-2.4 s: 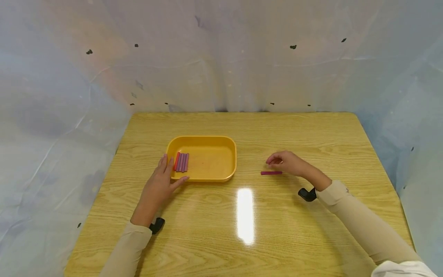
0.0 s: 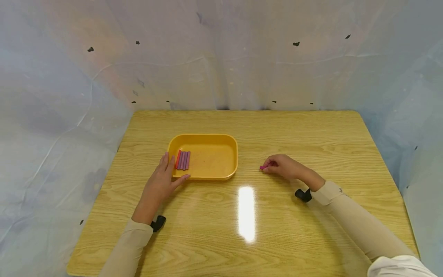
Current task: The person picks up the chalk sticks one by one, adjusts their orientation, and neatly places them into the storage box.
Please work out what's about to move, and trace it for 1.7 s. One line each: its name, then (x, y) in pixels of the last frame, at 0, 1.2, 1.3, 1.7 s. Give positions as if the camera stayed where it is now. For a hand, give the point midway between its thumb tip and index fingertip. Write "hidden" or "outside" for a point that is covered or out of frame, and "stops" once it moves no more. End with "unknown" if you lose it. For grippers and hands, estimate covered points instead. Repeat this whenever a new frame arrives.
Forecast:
magenta chalk stick: (268, 165) (251, 152) (248, 151) (238, 150)
right hand: (262, 170) (247, 147) (244, 146) (235, 144)

